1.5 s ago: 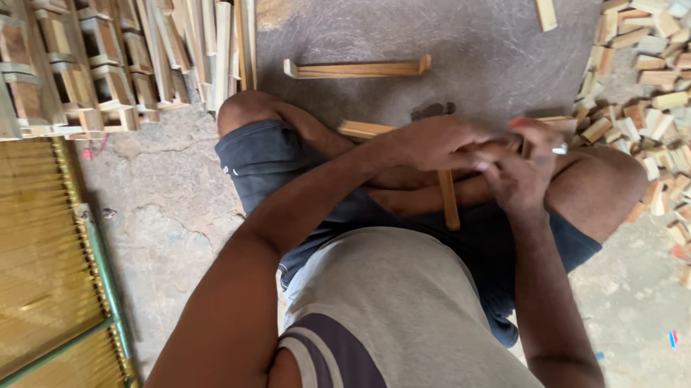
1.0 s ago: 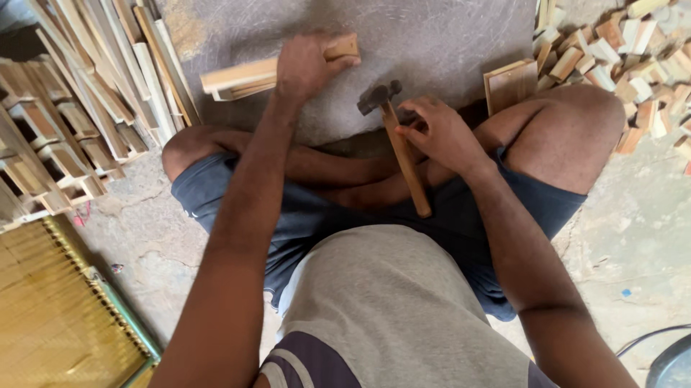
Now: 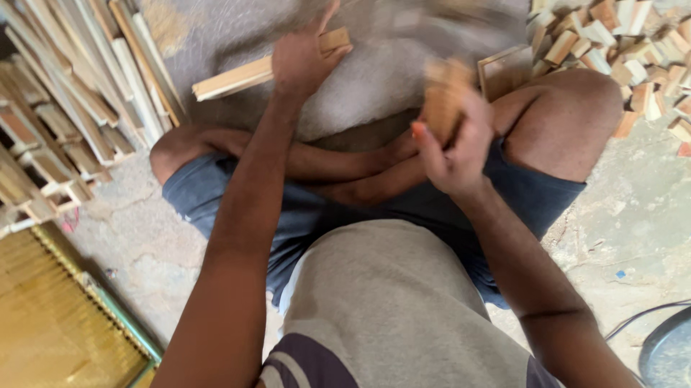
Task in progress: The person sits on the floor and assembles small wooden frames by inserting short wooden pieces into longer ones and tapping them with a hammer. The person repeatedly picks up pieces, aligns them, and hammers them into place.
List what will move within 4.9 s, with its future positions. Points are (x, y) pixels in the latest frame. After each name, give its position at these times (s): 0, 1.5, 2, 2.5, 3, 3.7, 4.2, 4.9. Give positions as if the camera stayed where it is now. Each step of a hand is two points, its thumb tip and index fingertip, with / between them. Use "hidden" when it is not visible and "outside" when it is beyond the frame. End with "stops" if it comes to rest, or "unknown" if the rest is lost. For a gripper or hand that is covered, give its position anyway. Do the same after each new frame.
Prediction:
hammer with wooden handle: (448, 81) (413, 78) (395, 83) (389, 80) (469, 91) (250, 89) (390, 126) (397, 146)
brown wooden frame piece with end blocks: (265, 80) (272, 77) (269, 76) (264, 79) (290, 67) (306, 61) (266, 63) (257, 82)
tan wooden strip: (270, 67) (274, 70) (270, 72) (266, 76) (286, 64) (295, 62) (253, 69) (226, 104)
left hand: (349, 51)/(333, 10) (341, 60)/(331, 41) (341, 59)/(331, 40) (346, 63)/(335, 41) (320, 50)/(307, 46) (335, 37)/(332, 28) (287, 48)/(278, 40) (223, 51)/(246, 64)
right hand: (418, 126)/(435, 102) (400, 114)/(414, 119) (390, 110)/(397, 109) (407, 119)/(419, 103) (424, 129)/(436, 115) (283, 112)/(287, 94) (390, 163)/(404, 160) (322, 139)/(324, 139)

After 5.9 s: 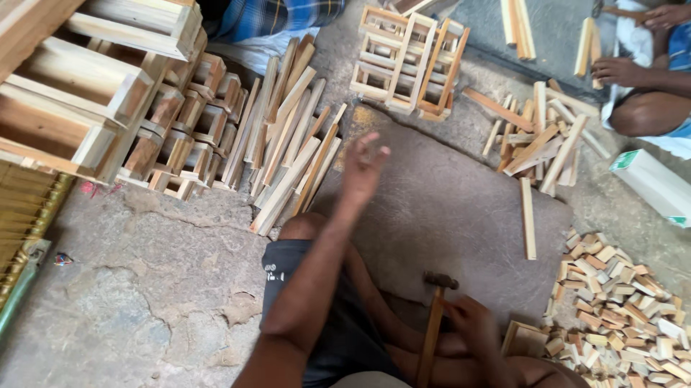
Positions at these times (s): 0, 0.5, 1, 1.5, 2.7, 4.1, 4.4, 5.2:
pale wooden strip: hidden hidden hidden (398, 225) (449, 254) (396, 238) (406, 244) (404, 249)
left hand: (386, 151)/(374, 136) (281, 212)/(265, 191) (268, 209)/(254, 199) (380, 241)/(391, 230) (379, 213)/(389, 220) (434, 257)/(437, 239) (426, 261)/(435, 245) (425, 263)/(429, 249)
right hand: (448, 306)/(454, 309) (541, 355)/(551, 348) (545, 348)/(552, 347) (437, 337)/(448, 315) (549, 298)/(551, 303) (425, 264)/(430, 251) (422, 259)/(427, 248) (439, 345)/(437, 349)

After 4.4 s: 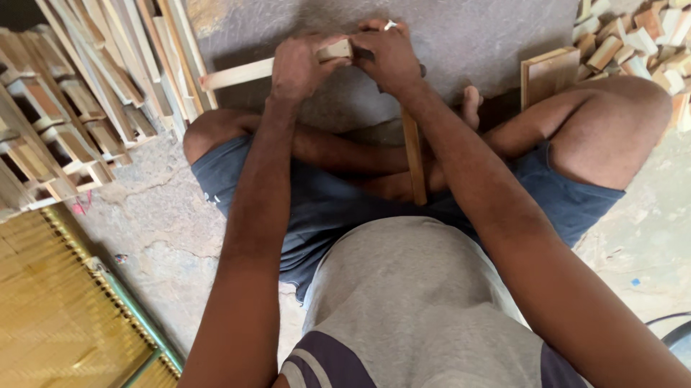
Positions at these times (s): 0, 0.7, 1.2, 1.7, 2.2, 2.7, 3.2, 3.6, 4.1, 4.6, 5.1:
hammer with wooden handle: (412, 140) (416, 127) (397, 72) (402, 147) (402, 147) (402, 147) (402, 147) (402, 147) (402, 147) (402, 147) (505, 152)
pale wooden strip: (276, 67) (283, 74) (274, 66) (289, 51) (316, 52) (316, 52) (253, 43) (275, 54) (285, 67) stops
small wooden block: (348, 56) (346, 65) (345, 59) (278, 57) (220, 55) (242, 29) outside (197, 64) hidden hidden hidden
small wooden block: hidden hidden hidden hidden outside (591, 26) (397, 76) (358, 52) (349, 54) stops
left hand: (347, 63)/(344, 34) (351, 65)/(345, 44) (351, 63)/(346, 43) (183, 48)/(188, 57) (221, 66)/(212, 70) (282, 36)/(264, 18) (282, 9)/outside (357, 62)/(353, 32) (361, 66)/(359, 39) (360, 62)/(359, 39) (359, 58)/(350, 39)
right hand: (352, 61)/(347, 43) (405, 148)/(411, 152) (415, 120)/(426, 107) (449, 129)/(459, 125) outside (594, 15)/(614, 11) (394, 86)/(392, 52) (366, 65)/(365, 46) (364, 64)/(364, 51) (376, 113)/(391, 79) (424, 140)/(436, 114)

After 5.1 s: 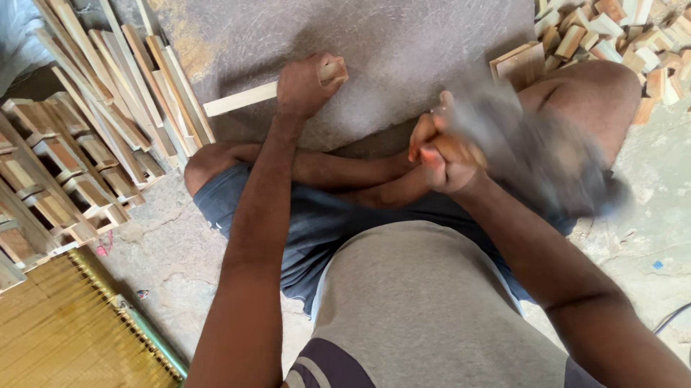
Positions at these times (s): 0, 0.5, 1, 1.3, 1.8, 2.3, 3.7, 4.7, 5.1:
hammer with wooden handle: (486, 145) (417, 138) (406, 177) stops
pale wooden strip: (270, 92) (282, 85) (298, 100) (298, 100) (298, 100) (298, 100) (298, 100) (298, 100) (282, 98)
small wooden block: hidden (353, 57) (365, 75) (365, 75) (365, 75) (365, 75) (365, 75) (365, 75) (345, 64)
small wooden block: (334, 72) (312, 70) (226, 121) stops
two-tone wooden strip: hidden hidden hidden (179, 98) (192, 115) (357, 120) (332, 80) (253, 36) (261, 124)
left hand: (342, 76)/(332, 60) (326, 78)/(314, 52) (211, 82)/(204, 86) (174, 77)/(171, 77) (166, 121)/(148, 98) (338, 120)/(290, 61) (312, 22)/outside (269, 31)/outside (214, 64)/(215, 25)
right hand: (409, 144)/(416, 119) (420, 166)/(430, 145) (421, 139)/(425, 133) (413, 137)/(419, 128) (373, 161)/(377, 126) (414, 133)/(411, 122) (376, 154)/(366, 157) (392, 94)/(398, 64) (343, 74)/(341, 56)

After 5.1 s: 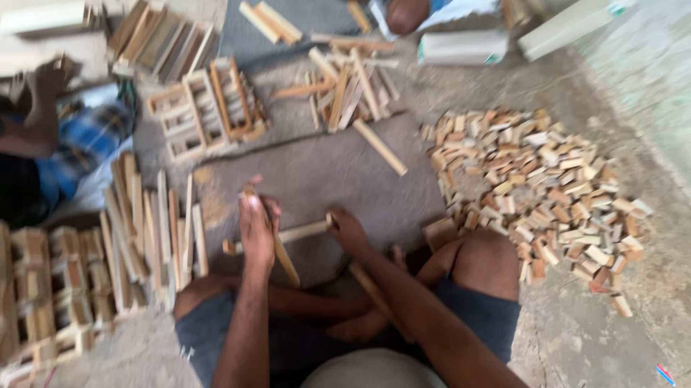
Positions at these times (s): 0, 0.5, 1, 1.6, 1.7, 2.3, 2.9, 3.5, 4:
hammer with wooden handle: (373, 293) (373, 293) (374, 296) (371, 251) (380, 241) (391, 248) (388, 239) (373, 250) (383, 236)
pale wooden strip: (283, 236) (271, 249) (279, 243) (283, 244) (281, 242) (281, 225) (292, 232) (301, 234) (299, 237)
small wooden block: (330, 220) (324, 234) (331, 231) (333, 231) hidden hidden hidden hidden hidden
two-tone wooden strip: (272, 237) (272, 237) (283, 235) (286, 237) (284, 236) (287, 227) (293, 227) (297, 231) (296, 233)
left hand: (257, 197)/(262, 181) (326, 233)/(321, 218) (329, 237)/(327, 220) (330, 236)/(327, 223) (330, 235)/(327, 222) (280, 187)/(286, 184) (322, 232)/(319, 215) (333, 232)/(331, 219) (333, 232)/(328, 220)
right hand: (328, 229)/(328, 218) (365, 294)/(365, 274) (359, 298)/(369, 282) (374, 277)/(380, 254) (378, 276)/(384, 257) (389, 269)/(396, 266) (380, 254)/(388, 260) (363, 263)/(366, 266) (373, 255)/(384, 245)

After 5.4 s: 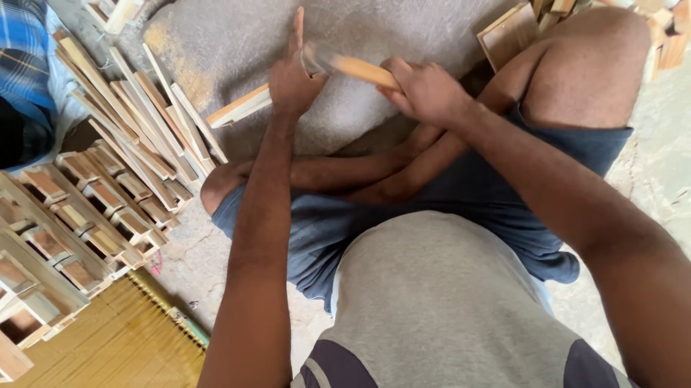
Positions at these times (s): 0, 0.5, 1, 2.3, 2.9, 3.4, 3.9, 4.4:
hammer with wooden handle: (362, 71) (391, 91) (372, 109) (372, 109) (403, 105) (400, 87) (415, 114) (420, 125)
pale wooden strip: (265, 99) (263, 58) (301, 108) outside outside hidden hidden hidden
two-tone wooden strip: (262, 92) (258, 48) (317, 78) outside outside hidden hidden hidden
left hand: (335, 64)/(296, 15) (316, 41)/(306, 23) (175, 74)/(185, 72) (145, 100)/(140, 104) (194, 143)/(155, 141) (201, 132)/(177, 133) (197, 138)/(183, 124) (338, 136)/(342, 108)
right hand: (378, 92)/(390, 78) (385, 105)/(395, 104) (348, 151)/(351, 132) (262, 84)/(279, 93) (395, 117)/(403, 111) (399, 110)/(410, 102) (391, 120)/(400, 110) (342, 152)/(348, 134)

